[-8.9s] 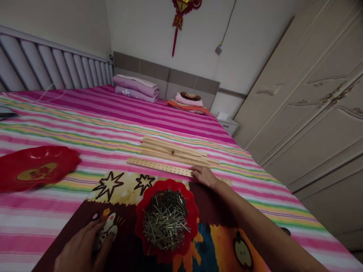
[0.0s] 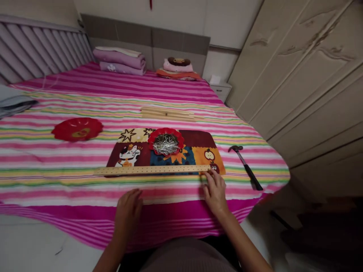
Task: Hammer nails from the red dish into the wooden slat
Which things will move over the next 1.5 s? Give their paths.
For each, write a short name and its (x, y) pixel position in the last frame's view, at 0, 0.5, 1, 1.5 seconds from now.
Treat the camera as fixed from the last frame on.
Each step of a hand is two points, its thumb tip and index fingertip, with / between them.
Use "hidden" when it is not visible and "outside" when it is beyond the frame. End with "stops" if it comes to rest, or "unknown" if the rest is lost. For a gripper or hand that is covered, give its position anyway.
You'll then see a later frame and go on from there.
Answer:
left hand: (140, 198)/(141, 191) (107, 174)/(107, 167) (100, 171)/(97, 171) (112, 172)/(108, 162)
right hand: (207, 183)/(204, 170) (207, 172)/(203, 166) (218, 164)/(220, 172) (209, 170)/(208, 166)

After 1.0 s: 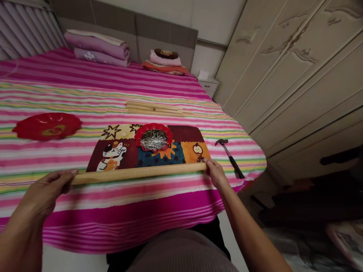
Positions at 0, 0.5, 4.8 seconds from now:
left hand: (79, 172)/(76, 172) (94, 172)/(89, 162) unknown
right hand: (205, 158)/(207, 165) (197, 164)/(196, 160) (195, 173)/(190, 162)

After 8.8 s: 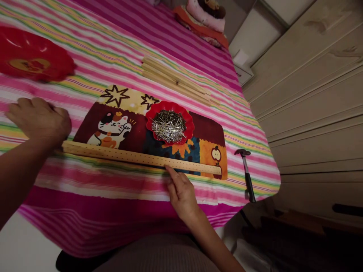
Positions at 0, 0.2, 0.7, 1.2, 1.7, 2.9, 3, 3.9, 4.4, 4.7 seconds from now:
right hand: (172, 182)/(166, 165) (170, 182)/(163, 165) (163, 181)/(157, 165) (157, 180)/(151, 164) (152, 179)/(145, 163) (134, 179)/(128, 162) (133, 179)/(128, 162) (118, 177)/(115, 160) (110, 178)/(107, 157) (105, 177)/(101, 157)

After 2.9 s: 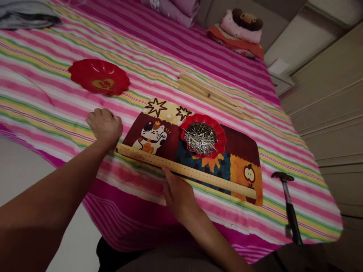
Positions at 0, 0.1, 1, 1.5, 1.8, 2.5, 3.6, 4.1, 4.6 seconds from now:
wooden slat with rows of holes: (179, 168) (179, 168) (179, 168) (179, 168) (179, 168) (179, 168) (179, 168) (181, 165) (188, 159)
right hand: (166, 184)/(162, 167) (166, 184)/(162, 167) (154, 181)/(152, 163) (147, 179)/(146, 160) (144, 178)/(142, 159) (136, 176)/(134, 157) unknown

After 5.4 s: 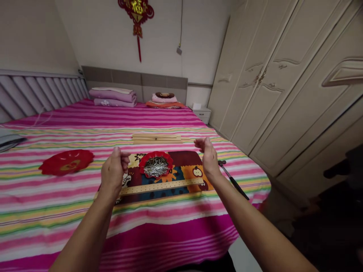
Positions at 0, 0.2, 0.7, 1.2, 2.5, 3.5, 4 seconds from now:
wooden slat with rows of holes: (159, 186) (159, 186) (159, 186) (159, 186) (154, 190) (151, 189) (151, 189)
left hand: (116, 148)/(128, 155) (97, 137)/(120, 146) (117, 155)/(124, 168) (121, 166)/(125, 178) (140, 189)/(139, 188) unknown
right hand: (208, 139)/(195, 142) (215, 128)/(198, 135) (210, 138)/(199, 152) (203, 149)/(198, 161) (194, 183)/(197, 180) (198, 185)/(194, 179) (199, 183)/(198, 179)

